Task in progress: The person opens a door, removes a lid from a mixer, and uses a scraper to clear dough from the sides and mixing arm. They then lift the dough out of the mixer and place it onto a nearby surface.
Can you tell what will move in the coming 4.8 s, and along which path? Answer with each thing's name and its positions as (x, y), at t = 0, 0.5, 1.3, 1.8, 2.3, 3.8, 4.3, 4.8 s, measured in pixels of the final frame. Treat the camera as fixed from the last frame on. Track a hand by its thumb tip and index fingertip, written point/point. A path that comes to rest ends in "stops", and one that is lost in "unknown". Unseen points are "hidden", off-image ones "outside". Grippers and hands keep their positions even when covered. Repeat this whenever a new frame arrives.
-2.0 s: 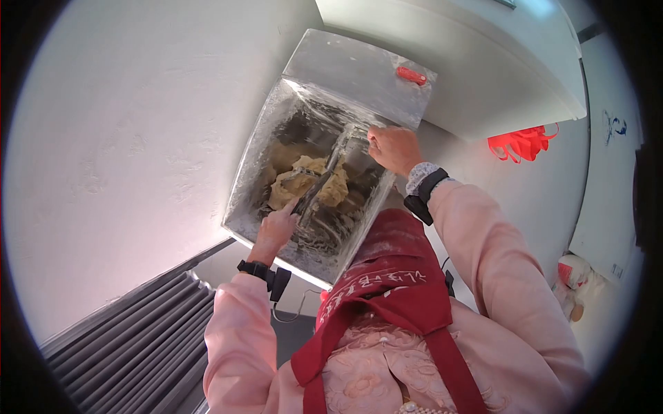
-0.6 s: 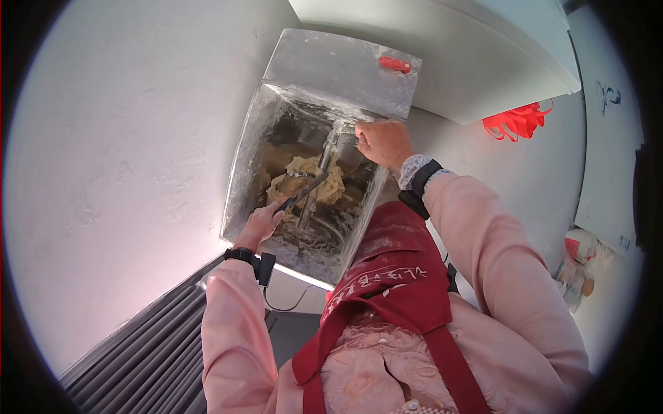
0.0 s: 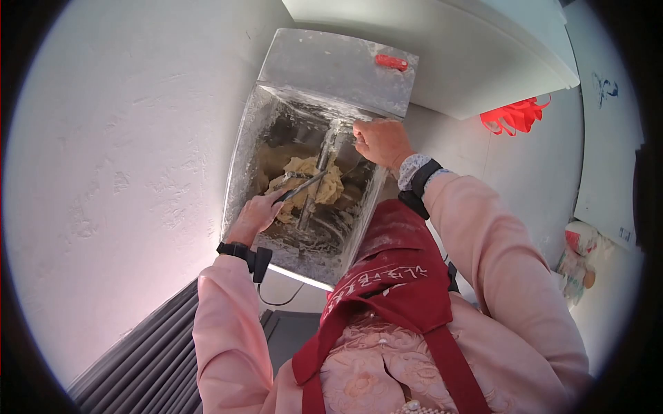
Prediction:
metal scraper with dark handle: (295, 190) (301, 214) (285, 231) (276, 226) (284, 224) (282, 209) (271, 220) (262, 206)
left hand: (283, 203)/(285, 189) (295, 233)/(295, 215) (289, 264)/(280, 249) (290, 259)/(277, 248) (291, 247)/(284, 238) (299, 219)/(286, 219) (278, 223)/(272, 223) (280, 210)/(271, 209)
right hand: (360, 140)/(364, 137) (361, 140)/(363, 136) (359, 145)/(361, 140) (343, 140)/(343, 133) (310, 119)/(301, 120) stops

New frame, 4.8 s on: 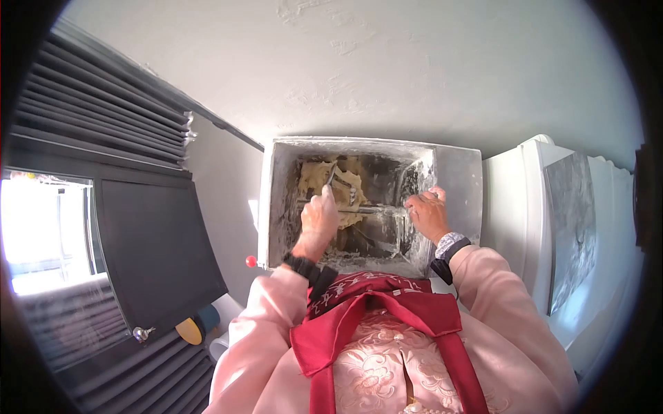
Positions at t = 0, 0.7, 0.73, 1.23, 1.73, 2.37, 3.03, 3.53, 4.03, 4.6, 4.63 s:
metal scraper with dark handle: (328, 183) (319, 186) (321, 186) (320, 219) (313, 225) (332, 217) (325, 223) (318, 210) (333, 211) (309, 210) (309, 211)
left hand: (331, 203)/(327, 191) (309, 199)/(313, 182) (310, 200)/(314, 183) (299, 228)/(299, 220) (297, 237)/(295, 230) (325, 226)/(325, 227) (314, 236)/(312, 224) (306, 217)/(309, 209) (323, 220)/(319, 219) (290, 214)/(291, 210) (289, 213)/(290, 210)

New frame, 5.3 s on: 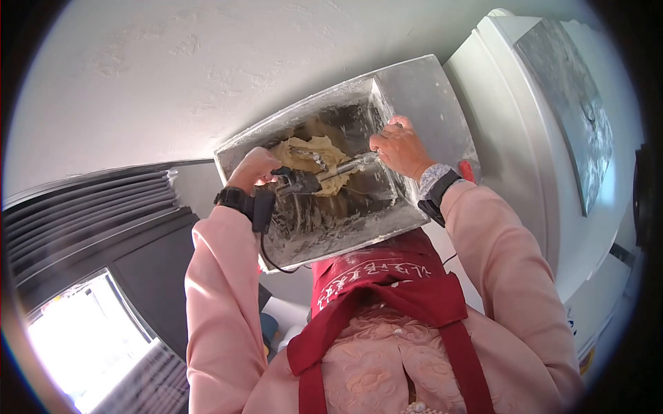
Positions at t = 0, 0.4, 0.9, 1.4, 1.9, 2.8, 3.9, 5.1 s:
metal scraper with dark handle: (294, 180) (300, 189) (297, 188) (291, 197) (292, 197) (296, 201) (300, 199) (309, 214)
left hand: (279, 165)/(276, 171) (280, 194)/(282, 191) (273, 185)/(275, 189) (271, 212)/(272, 204) (277, 215)/(273, 206) (278, 221)/(274, 209) (290, 225)/(281, 217) (296, 238)/(291, 239)

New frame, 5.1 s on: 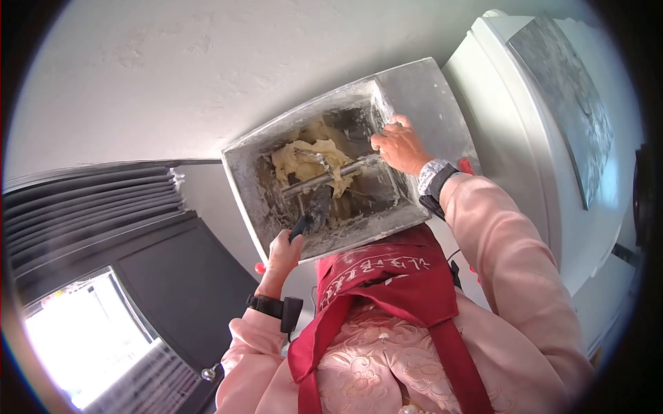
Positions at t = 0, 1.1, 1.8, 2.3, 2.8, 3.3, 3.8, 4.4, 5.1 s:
metal scraper with dark handle: (313, 212) (331, 166) (321, 207) (335, 187) (332, 149) (338, 151) (344, 153) (329, 178) (297, 215)
left hand: (300, 235)/(295, 237) (318, 184)/(325, 188) (320, 230)/(320, 209) (324, 228)/(325, 200) (333, 168)/(328, 152) (333, 167)/(333, 163) (337, 162)/(335, 161) (318, 203)/(314, 183) (286, 237)/(280, 223)

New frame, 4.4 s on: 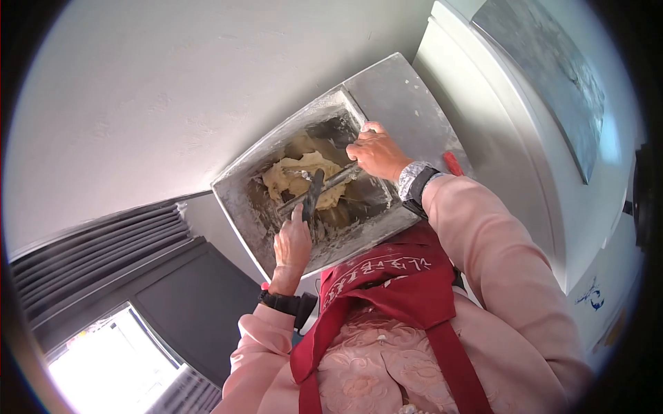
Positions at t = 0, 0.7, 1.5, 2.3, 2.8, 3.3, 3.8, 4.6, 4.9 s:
metal scraper with dark handle: (312, 197) (287, 236) (269, 237) (278, 236) (276, 204) (278, 203) (280, 197) (262, 204) (265, 212)
left hand: (305, 222)/(298, 203) (280, 258)/(273, 246) (276, 248)/(271, 237) (281, 247)/(277, 241) (270, 222)/(272, 216) (268, 211)/(270, 201) (267, 202)/(269, 197) (264, 217)/(262, 204) (263, 225)/(262, 220)

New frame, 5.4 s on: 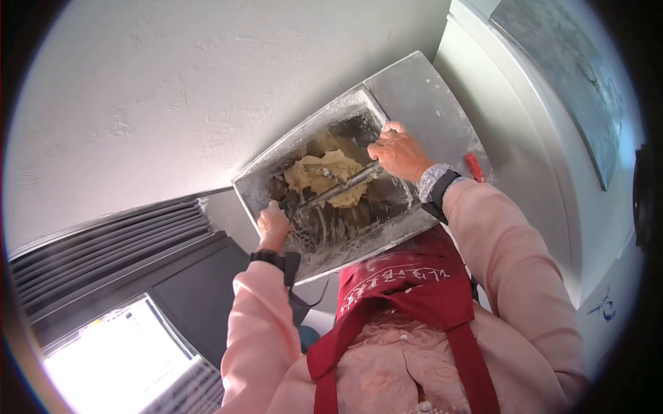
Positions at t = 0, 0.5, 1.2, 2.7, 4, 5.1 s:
metal scraper with dark handle: (279, 203) (287, 196) (290, 198) (309, 221) (302, 192) (292, 209)
left hand: (282, 211)/(276, 206) (289, 207)/(286, 204) (292, 206)/(284, 200) (311, 231)/(306, 224) (290, 199)/(288, 187) (282, 219)/(283, 209)

